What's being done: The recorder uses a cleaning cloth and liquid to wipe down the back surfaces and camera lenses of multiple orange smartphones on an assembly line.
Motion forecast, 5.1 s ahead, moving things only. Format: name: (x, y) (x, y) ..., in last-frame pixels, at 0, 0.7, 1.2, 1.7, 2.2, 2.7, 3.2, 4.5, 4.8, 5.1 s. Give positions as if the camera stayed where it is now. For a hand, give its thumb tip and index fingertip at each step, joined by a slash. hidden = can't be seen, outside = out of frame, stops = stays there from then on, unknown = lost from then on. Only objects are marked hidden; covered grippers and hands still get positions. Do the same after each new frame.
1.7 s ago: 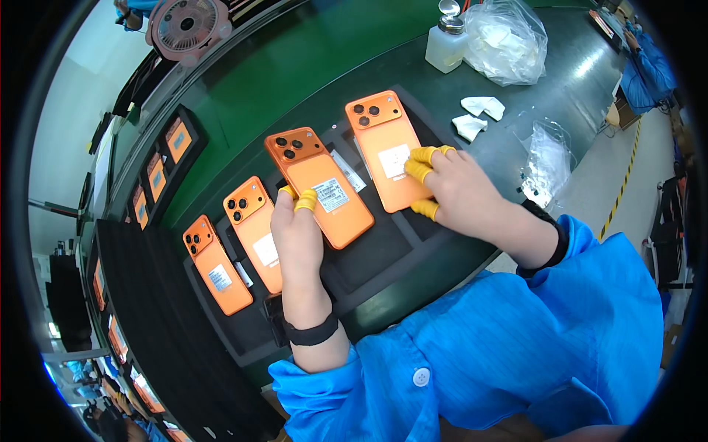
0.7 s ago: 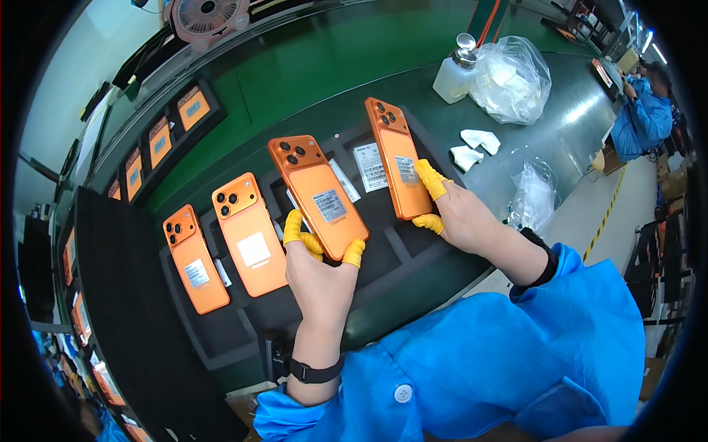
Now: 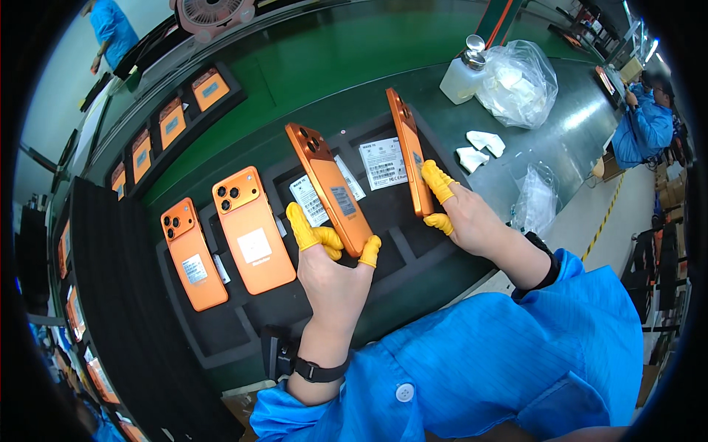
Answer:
orange smartphone: (194, 255) (194, 255) (194, 255) (194, 255) (194, 255) (194, 255) (194, 255) (164, 259) (164, 266) (164, 266)
orange smartphone: (253, 230) (253, 230) (253, 230) (253, 230) (253, 230) (253, 230) (253, 230) (195, 264) (186, 268) (183, 270)
orange smartphone: (330, 190) (319, 197) (316, 194) (303, 231) (309, 245) (314, 245) (293, 210) (256, 241) stops
orange smartphone: (409, 152) (393, 165) (385, 165) (403, 173) (406, 191) (401, 190) (365, 169) (375, 169) stops
left hand: (375, 242)/(326, 230) (316, 225)/(277, 221) (304, 208)/(274, 193) (302, 254)/(267, 229) (304, 266)/(270, 246) (305, 267)/(270, 245) (279, 224)/(255, 220) (176, 304)/(164, 298) (172, 309)/(164, 296) (172, 309)/(166, 296)
right hand: (427, 219)/(430, 176) (422, 161)/(429, 136) (395, 178)/(409, 141) (409, 208)/(429, 162) (412, 215)/(435, 174) (407, 216)/(430, 173) (385, 177)/(396, 135) (229, 299)/(244, 263) (224, 313)/(229, 269) (222, 321)/(225, 272)

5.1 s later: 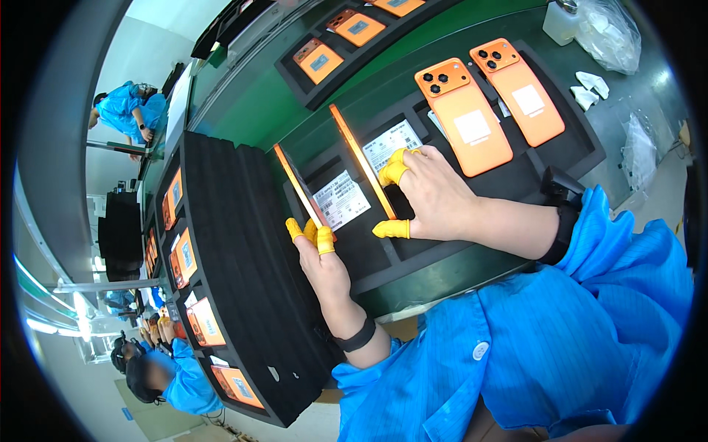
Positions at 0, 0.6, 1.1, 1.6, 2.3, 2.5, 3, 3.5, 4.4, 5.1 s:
orange smartphone: (303, 190) (311, 186) (333, 188) (324, 193) (334, 191) (331, 193) (320, 198) (312, 194) (332, 194) (323, 177)
orange smartphone: (362, 164) (381, 159) (390, 162) (382, 165) (388, 158) (386, 149) (387, 140) (391, 137) (389, 145) (390, 145)
left hand: (317, 228)/(306, 219) (340, 220)/(311, 218) (340, 230)/(315, 228) (327, 204)/(311, 207) (342, 209)/(314, 218) (337, 208)/(315, 213) (304, 202)/(316, 195) (286, 204)/(304, 192) (333, 197)/(331, 191) (347, 165)/(375, 156)
right hand: (383, 231)/(392, 179) (408, 215)/(418, 171) (426, 176)/(431, 151) (409, 182)/(417, 147) (401, 156)/(401, 157) (400, 135)/(397, 144) (407, 119)/(399, 125) (409, 115)/(401, 127) (406, 118)/(396, 130) (434, 125)/(418, 129)

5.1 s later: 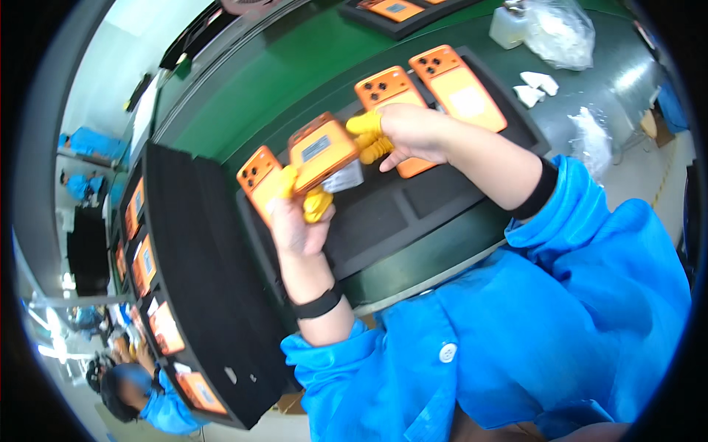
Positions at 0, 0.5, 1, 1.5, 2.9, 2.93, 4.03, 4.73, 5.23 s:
orange smartphone: (322, 151) (318, 152) (311, 161) (321, 150) (312, 155) (314, 152) (313, 150) (325, 153) (332, 158)
small white cleaning cloth: (528, 96) (522, 90) (510, 1) (506, 13) (367, 141) (372, 135) (389, 135) (516, 84) (518, 90)
left hand: (278, 172)/(304, 162) (275, 178)/(292, 171) (271, 188)/(292, 180) (278, 179)/(300, 172) (288, 176)/(310, 178) (289, 175)/(312, 177) (277, 178)/(306, 171) (296, 178)/(318, 179) (312, 208)/(302, 210)
right hand: (358, 130)/(345, 135) (523, 100)/(523, 90) (508, 1)/outside (515, 22)/(512, 13) (383, 141)/(375, 133) (388, 139)/(379, 131) (397, 132)/(393, 120) (521, 81)/(523, 74) (478, 95)/(461, 71)

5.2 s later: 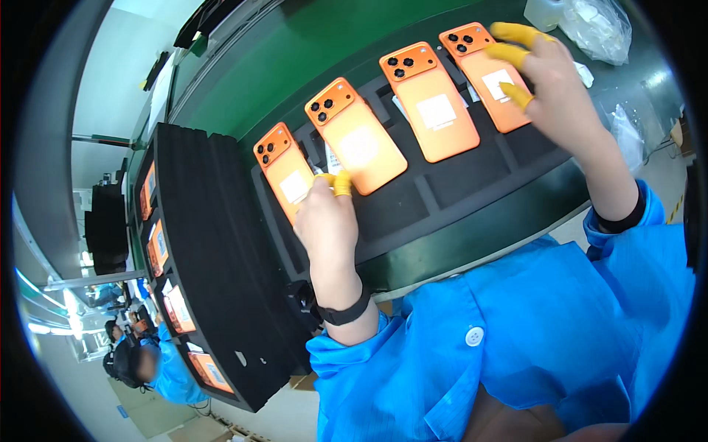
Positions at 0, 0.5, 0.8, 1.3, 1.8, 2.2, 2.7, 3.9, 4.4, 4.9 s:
orange smartphone: (284, 169) (292, 174) (298, 175) (283, 183) (271, 184) (267, 185) (264, 188) (274, 174) stops
left hand: (334, 187)/(323, 188) (291, 217)/(273, 217) (305, 206)/(276, 209) (283, 198)/(280, 195) (246, 209)/(259, 197) (243, 207)/(256, 194) (248, 203)/(261, 188) (258, 207)/(272, 188) (259, 205)/(270, 192) (258, 200)/(271, 183)
right hand: (517, 78)/(499, 50) (404, 163)/(393, 152) (413, 175)/(410, 167) (412, 177)/(411, 171) (412, 178)/(411, 171) (412, 175)/(411, 168) (432, 179)/(428, 157) (290, 242)/(288, 236) (305, 188)/(303, 180) (299, 218)/(298, 212)

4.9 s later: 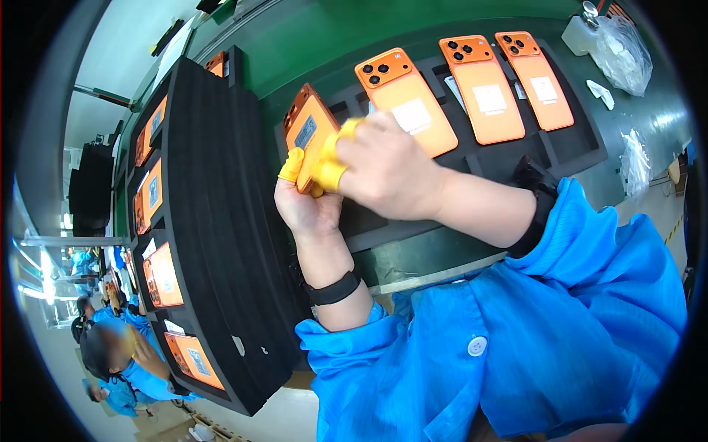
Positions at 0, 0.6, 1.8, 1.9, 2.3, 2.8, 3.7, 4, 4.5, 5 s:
orange smartphone: (310, 133) (303, 142) (303, 152) (307, 153) (322, 146) (317, 146) (324, 176) (322, 173) (327, 167) (326, 138)
orange smartphone: (406, 102) (406, 102) (406, 102) (406, 102) (400, 104) (404, 114) (419, 131) (417, 130) (423, 125) (405, 112)
small white cleaning cloth: hidden (598, 77) (587, 91) stops
left hand: (286, 156)/(305, 138) (277, 165)/(298, 150) (287, 169)/(297, 155) (299, 169)/(299, 155) (326, 169)/(318, 154) (331, 182)/(315, 173) (344, 206)/(325, 197) (342, 204)/(323, 196) (345, 204)/(327, 196) (329, 166)/(313, 166)
right hand: (343, 176)/(344, 168) (612, 70)/(610, 56) (544, 80)/(541, 55) (491, 113)/(487, 86) (430, 142)/(448, 123) (429, 151)/(440, 120) (443, 176)/(456, 138) (443, 174)/(455, 135) (444, 170)/(455, 132) (433, 141)/(443, 106)

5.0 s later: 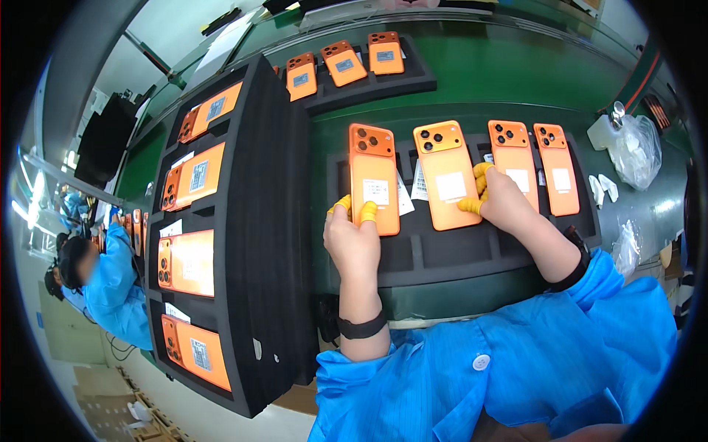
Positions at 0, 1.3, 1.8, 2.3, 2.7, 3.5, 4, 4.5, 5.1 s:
orange smartphone: (447, 176) (447, 176) (447, 176) (447, 176) (465, 156) (472, 157) (471, 158) (440, 167) (435, 163)
left hand: (370, 204)/(355, 200) (396, 218)/(372, 212) (399, 226)/(351, 198) (423, 228)/(355, 193) (416, 223)/(353, 192) (410, 225)/(352, 197) (407, 225)/(351, 199) (361, 218)/(339, 211) (444, 227)/(409, 198)
right hand: (462, 206)/(477, 178) (457, 242)/(451, 212) (457, 244)/(454, 206) (456, 239)/(455, 200) (463, 225)/(471, 181) (470, 228)/(476, 185) (469, 229)/(474, 186) (452, 223)/(449, 198) (535, 209)/(540, 190)

